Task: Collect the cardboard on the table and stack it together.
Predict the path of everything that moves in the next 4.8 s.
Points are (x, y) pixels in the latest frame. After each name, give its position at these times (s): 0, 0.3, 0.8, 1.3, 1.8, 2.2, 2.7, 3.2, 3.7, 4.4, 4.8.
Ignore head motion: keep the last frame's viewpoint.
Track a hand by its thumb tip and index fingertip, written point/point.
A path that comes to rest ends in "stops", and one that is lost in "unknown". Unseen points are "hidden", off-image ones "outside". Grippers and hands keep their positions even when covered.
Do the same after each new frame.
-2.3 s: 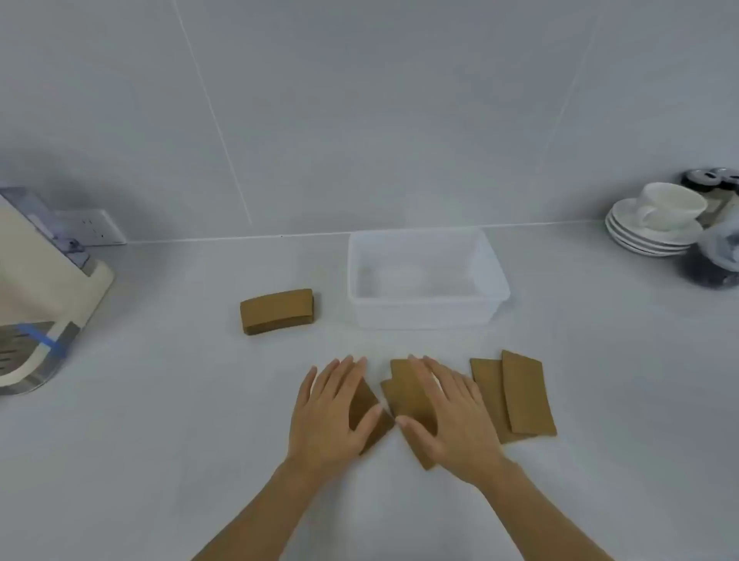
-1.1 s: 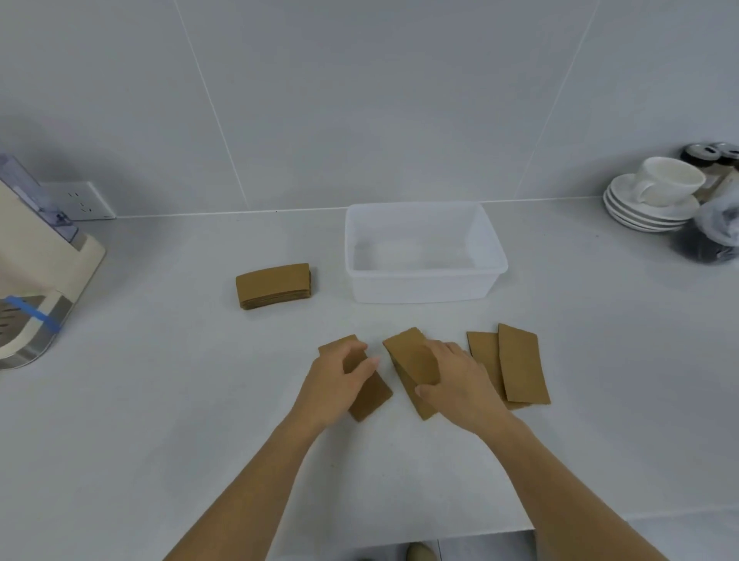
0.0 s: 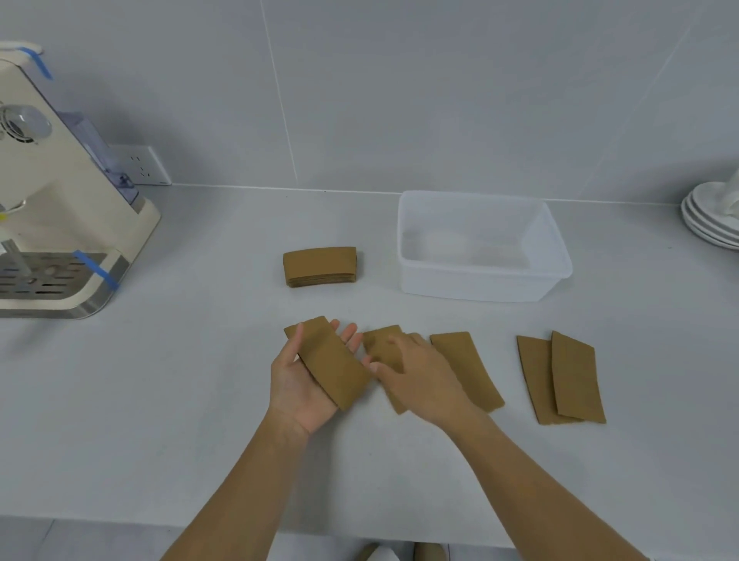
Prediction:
brown cardboard sleeve bunch: (328, 362) (312, 364) (313, 364) (325, 363) (346, 355) (374, 364) (379, 364) (378, 354) (394, 352) (462, 374) (479, 382)
brown cardboard sleeve: (389, 364) (388, 361) (390, 359) (346, 335) hidden hidden hidden hidden hidden hidden hidden
brown cardboard sleeve: (466, 371) (466, 371) (466, 371) (466, 371) (466, 371) (461, 370) (462, 361) (406, 329) hidden hidden hidden
left hand: (310, 321)/(346, 321) (293, 325)/(330, 323) (297, 325)/(330, 325) (325, 318)/(355, 318) (362, 334)/(374, 328) (381, 327)/(392, 327) (384, 325)/(396, 328) (383, 313)/(407, 316) (415, 340)/(421, 329) (474, 341)/(475, 340) (492, 347)/(491, 343)
right hand: (372, 360)/(381, 343) (370, 376)/(400, 337) (385, 371)/(398, 354) (341, 349)/(353, 317) (344, 377)/(348, 345) (439, 347)/(472, 324) (455, 367)/(468, 356) (400, 335)/(413, 317) (393, 369)/(400, 337) (553, 359)/(585, 355) (566, 386)/(589, 379)

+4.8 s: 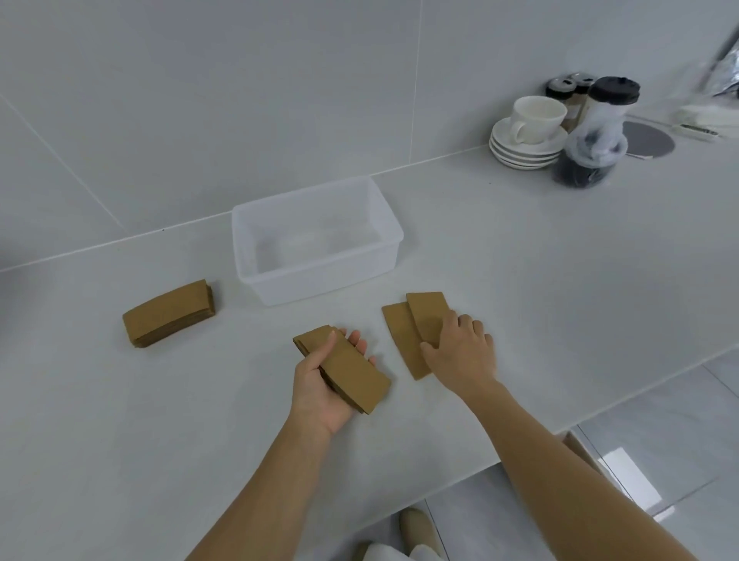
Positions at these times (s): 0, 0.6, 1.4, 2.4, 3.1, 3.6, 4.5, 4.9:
brown cardboard sleeve bunch: (343, 369) (299, 369) (305, 374) (306, 371) (254, 395) (262, 395) (310, 405) (302, 328)
brown cardboard sleeve: (432, 322) (312, 336) hidden hidden hidden hidden hidden hidden
brown cardboard sleeve: (405, 339) (405, 339) (405, 339) (360, 329) (265, 372) hidden hidden hidden
left hand: (344, 332)/(351, 327) (296, 323)/(326, 319) (306, 336)/(309, 337) (292, 330)/(311, 331) (235, 356)/(276, 348) (260, 356)/(280, 355) (336, 402)/(341, 367) (289, 353)/(269, 324)
right hand: (428, 337)/(446, 323) (312, 365)/(317, 330) (347, 344)/(362, 317) (359, 345)/(370, 325) (264, 395)/(265, 366) (264, 401)/(267, 384) (305, 366)/(294, 358) (327, 298)/(323, 288)

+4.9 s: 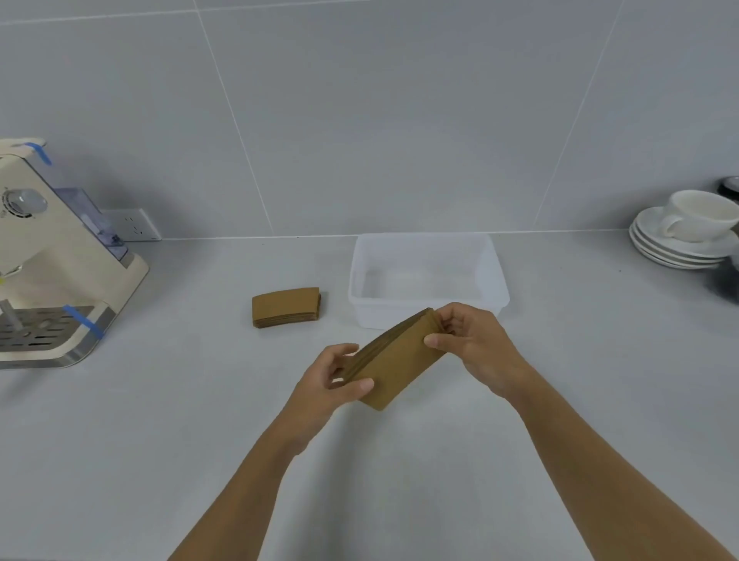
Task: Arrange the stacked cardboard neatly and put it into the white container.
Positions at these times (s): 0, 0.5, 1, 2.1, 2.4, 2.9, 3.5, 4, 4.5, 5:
brown cardboard sleeve bunch: (393, 359) (390, 351) (376, 356) (271, 279) (281, 292) (283, 301) hidden hidden hidden hidden
stack of brown cardboard sleeves: (286, 307) (286, 307) (286, 307) (286, 307) (286, 307) (286, 307) (276, 301) (269, 305) (271, 308) (282, 304)
left hand: (377, 378)/(365, 345) (346, 363)/(359, 346) (333, 363)/(354, 358) (234, 283)/(243, 286) (243, 293)/(250, 300) (259, 292)/(246, 310) (272, 320)/(253, 298) (255, 303)/(253, 292) (245, 292)/(255, 299) (257, 285)/(269, 285)
right hand: (422, 340)/(422, 330) (422, 339)/(422, 327) (408, 342)/(404, 332) (297, 266)/(290, 263) (302, 280)/(303, 292) (310, 288)/(321, 302) (290, 311)/(298, 290) (271, 301)/(293, 280) (297, 283)/(287, 286) (304, 282)/(296, 283)

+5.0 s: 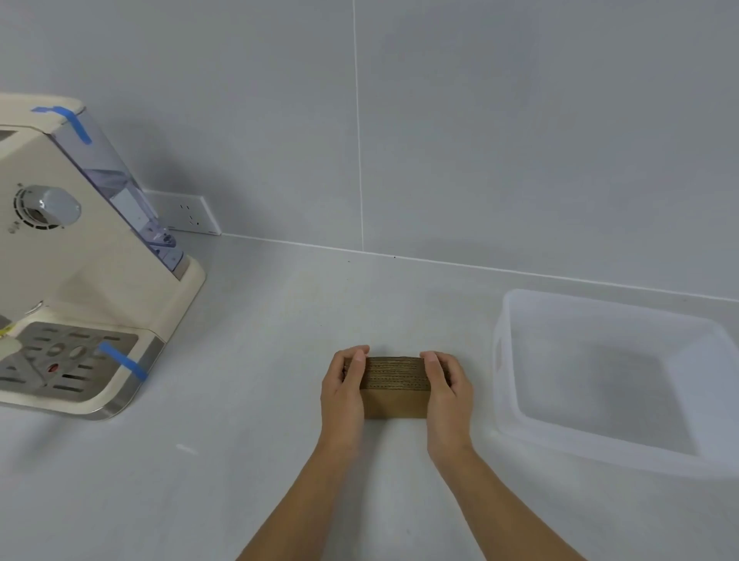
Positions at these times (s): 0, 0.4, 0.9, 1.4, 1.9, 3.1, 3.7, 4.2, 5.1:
stack of brown cardboard sleeves: (395, 386) (397, 391) (398, 389) (392, 393) (401, 395) (451, 317) (654, 335) (620, 356) (581, 354)
left hand: (359, 349)/(374, 348) (359, 355)/(376, 369) (367, 356)/(377, 368) (361, 412)/(363, 374) (362, 411)/(364, 377) (398, 334)/(392, 282) (592, 343)/(591, 297) (578, 361)/(566, 335) (538, 347)/(544, 348)
right hand: (426, 352)/(415, 354) (429, 361)/(417, 368) (432, 354)/(423, 374) (431, 356)/(423, 376) (429, 425)/(432, 374) (503, 337)/(520, 288) (713, 357)/(734, 317) (671, 369)/(670, 345) (619, 358)/(618, 361)

